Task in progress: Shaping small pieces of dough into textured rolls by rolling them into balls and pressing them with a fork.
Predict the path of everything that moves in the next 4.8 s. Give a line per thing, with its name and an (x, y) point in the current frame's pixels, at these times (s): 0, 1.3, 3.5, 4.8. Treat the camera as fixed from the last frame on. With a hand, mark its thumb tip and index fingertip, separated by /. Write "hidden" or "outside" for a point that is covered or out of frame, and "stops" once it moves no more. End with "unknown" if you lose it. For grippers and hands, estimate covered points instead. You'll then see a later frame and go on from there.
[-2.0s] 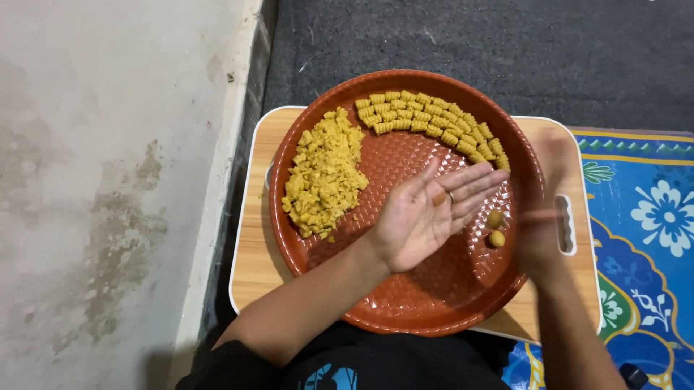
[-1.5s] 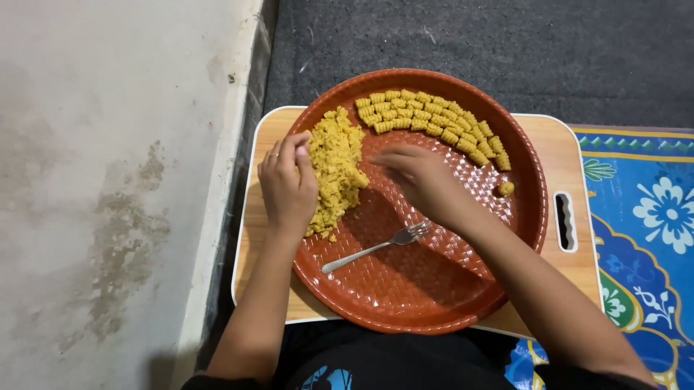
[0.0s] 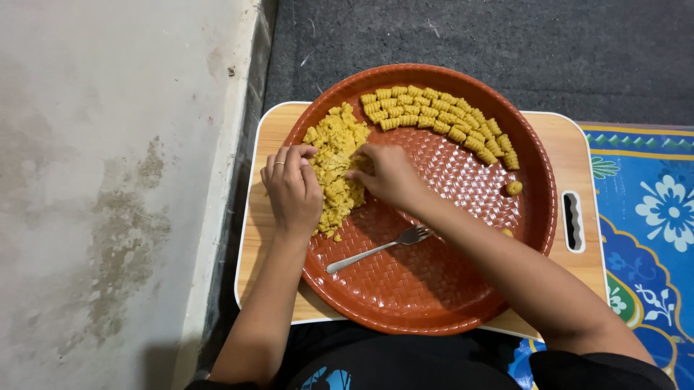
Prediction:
small yellow dough piece: hidden (378, 174) hidden (433, 195)
left hand: (305, 161)/(318, 153) (351, 154)/(375, 140) (465, 219)/(489, 219) (433, 200)/(434, 187)
right hand: (353, 172)/(355, 164) (377, 180)/(374, 162) (430, 242)/(408, 185) (435, 203)/(434, 192)

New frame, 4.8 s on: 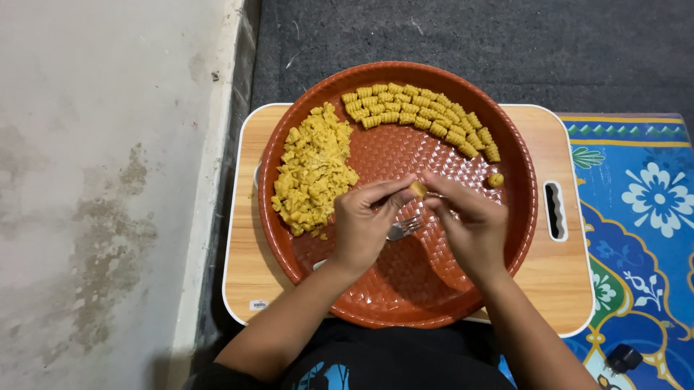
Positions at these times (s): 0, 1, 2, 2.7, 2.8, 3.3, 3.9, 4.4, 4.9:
small yellow dough piece: (494, 180) (494, 180) hidden (427, 185) (423, 188) (420, 188) (414, 180) (435, 180) (455, 179)
left hand: (418, 194)/(418, 182) (426, 192)/(425, 181) (427, 198)/(427, 178) (423, 184)/(421, 178) (418, 176)/(418, 169) (414, 186)/(418, 177) (410, 181)/(410, 170) (406, 188)/(405, 172) (380, 252)/(372, 224)
right hand: (420, 198)/(419, 186) (429, 198)/(431, 186) (429, 203)/(427, 191) (432, 193)/(430, 184) (429, 194)/(430, 178) (422, 191)/(422, 180) (424, 193)/(423, 185) (421, 203)/(419, 193) (449, 185)/(444, 167)

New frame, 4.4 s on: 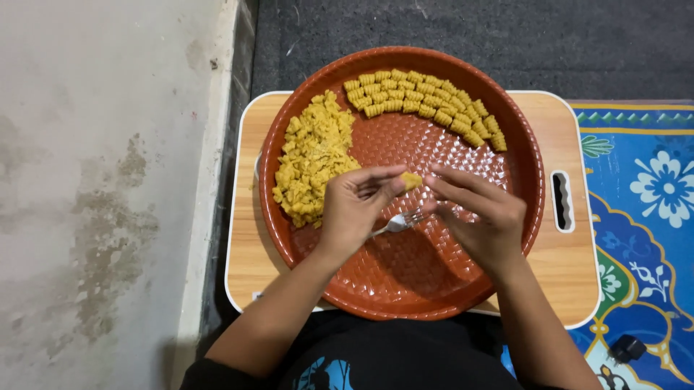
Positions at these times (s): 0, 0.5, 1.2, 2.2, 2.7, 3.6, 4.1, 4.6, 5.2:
metal fork: (384, 230) (388, 228) (370, 174) (381, 181) (387, 182) (393, 182) stops
small yellow dough piece: (440, 172) (460, 172) (410, 153) (408, 160) (413, 158) (416, 155) (419, 154) stops
left hand: (410, 180)/(409, 164) (383, 245)/(375, 217) (371, 181)/(375, 186) (379, 188)/(387, 194) (384, 194)/(390, 193) (389, 196)/(391, 191) stops
right hand: (425, 196)/(423, 185) (454, 178)/(449, 159) (412, 154)/(404, 138) (405, 169)/(402, 146) (405, 168)/(403, 149) (412, 152)/(406, 145) (418, 147)/(408, 145) (428, 142)/(411, 145) (409, 156)/(407, 146)

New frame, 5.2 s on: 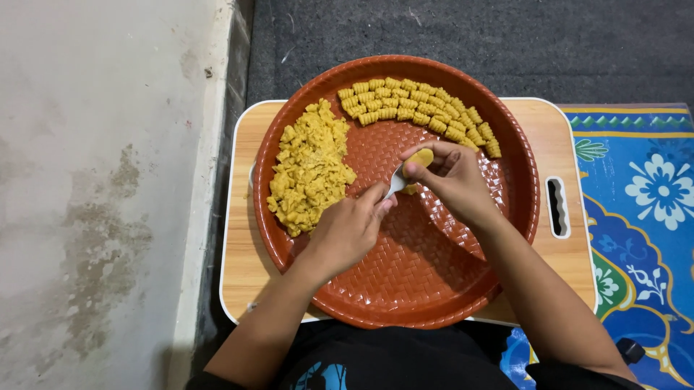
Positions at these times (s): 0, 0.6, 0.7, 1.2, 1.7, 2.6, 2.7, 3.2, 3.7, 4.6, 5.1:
small yellow dough piece: (418, 161) (415, 162) (413, 161) (420, 160) (418, 163) (397, 153) stops
right hand: (404, 164)/(402, 155) (400, 171)/(400, 156) (409, 156)/(401, 151) (400, 165)/(402, 152) (405, 164)/(401, 155) (406, 170)/(412, 156) (395, 172)/(399, 164) (398, 166)/(396, 168) (400, 164)/(395, 163) (402, 162)/(398, 163) (409, 156)/(404, 156)

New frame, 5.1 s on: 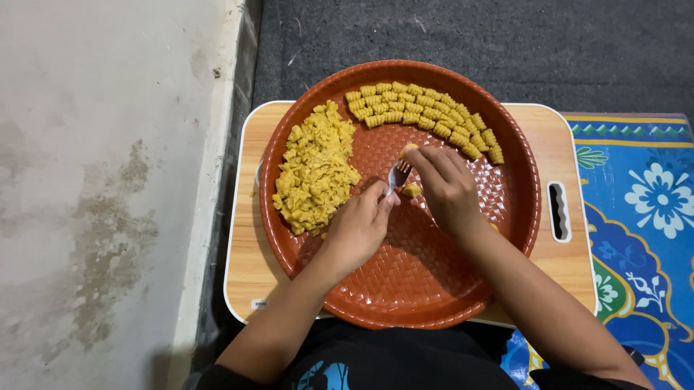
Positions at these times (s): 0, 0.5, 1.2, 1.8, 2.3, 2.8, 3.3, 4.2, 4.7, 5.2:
metal fork: (390, 190) (392, 190) (395, 192) (370, 183) (353, 176) (363, 179) (388, 201) (391, 198) stops
small yellow dough piece: (409, 149) (412, 148) (421, 144) (433, 107) (377, 129) stops
small yellow dough piece: (411, 190) (411, 190) (411, 190) (411, 190) (411, 190) (412, 191) (410, 180) (416, 172) (423, 167) (424, 168)
left hand: (389, 199)/(397, 204) (390, 198)/(398, 204) (393, 205)/(398, 208) (367, 196)/(375, 196) (353, 186)/(363, 189) (360, 189)/(370, 191) (384, 215)/(387, 219) (388, 211)/(391, 215) (393, 210)/(395, 207) (392, 209)/(395, 209)
right hand: (414, 155)/(409, 155) (410, 157)/(410, 152) (416, 151)/(421, 136) (427, 120)/(435, 103) (376, 142)/(378, 126) (413, 196)/(406, 188) (409, 192)/(410, 183) (416, 175)/(410, 148) (409, 177)/(408, 160) (404, 183)/(406, 159)

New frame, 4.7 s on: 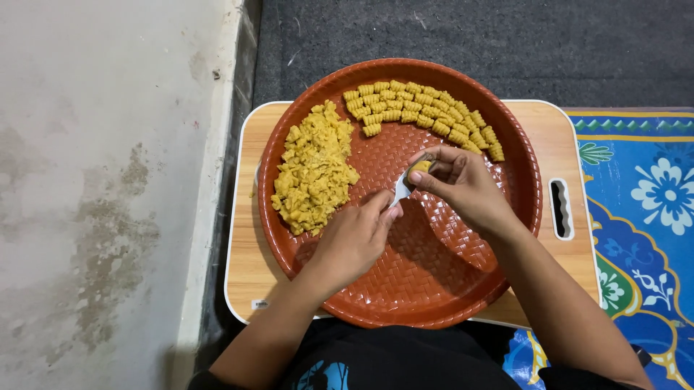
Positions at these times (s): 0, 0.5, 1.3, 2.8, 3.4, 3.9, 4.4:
metal fork: (396, 200) (396, 198) (397, 202) (394, 208) stops
small yellow dough piece: (419, 170) (419, 171) (421, 176) (424, 183) (430, 192) (428, 187) (428, 176)
left hand: (393, 212)/(395, 210) (392, 211)/(395, 211) (392, 213)/(396, 212) (387, 221)/(397, 226) (391, 226)/(396, 239) (390, 226)/(394, 231) (395, 220)/(397, 218)
right hand: (408, 179)/(407, 162) (403, 186)/(406, 161) (416, 165)/(409, 162) (444, 196)/(429, 163) (433, 209)/(419, 182) (431, 207)/(417, 176) (409, 183)/(407, 173)

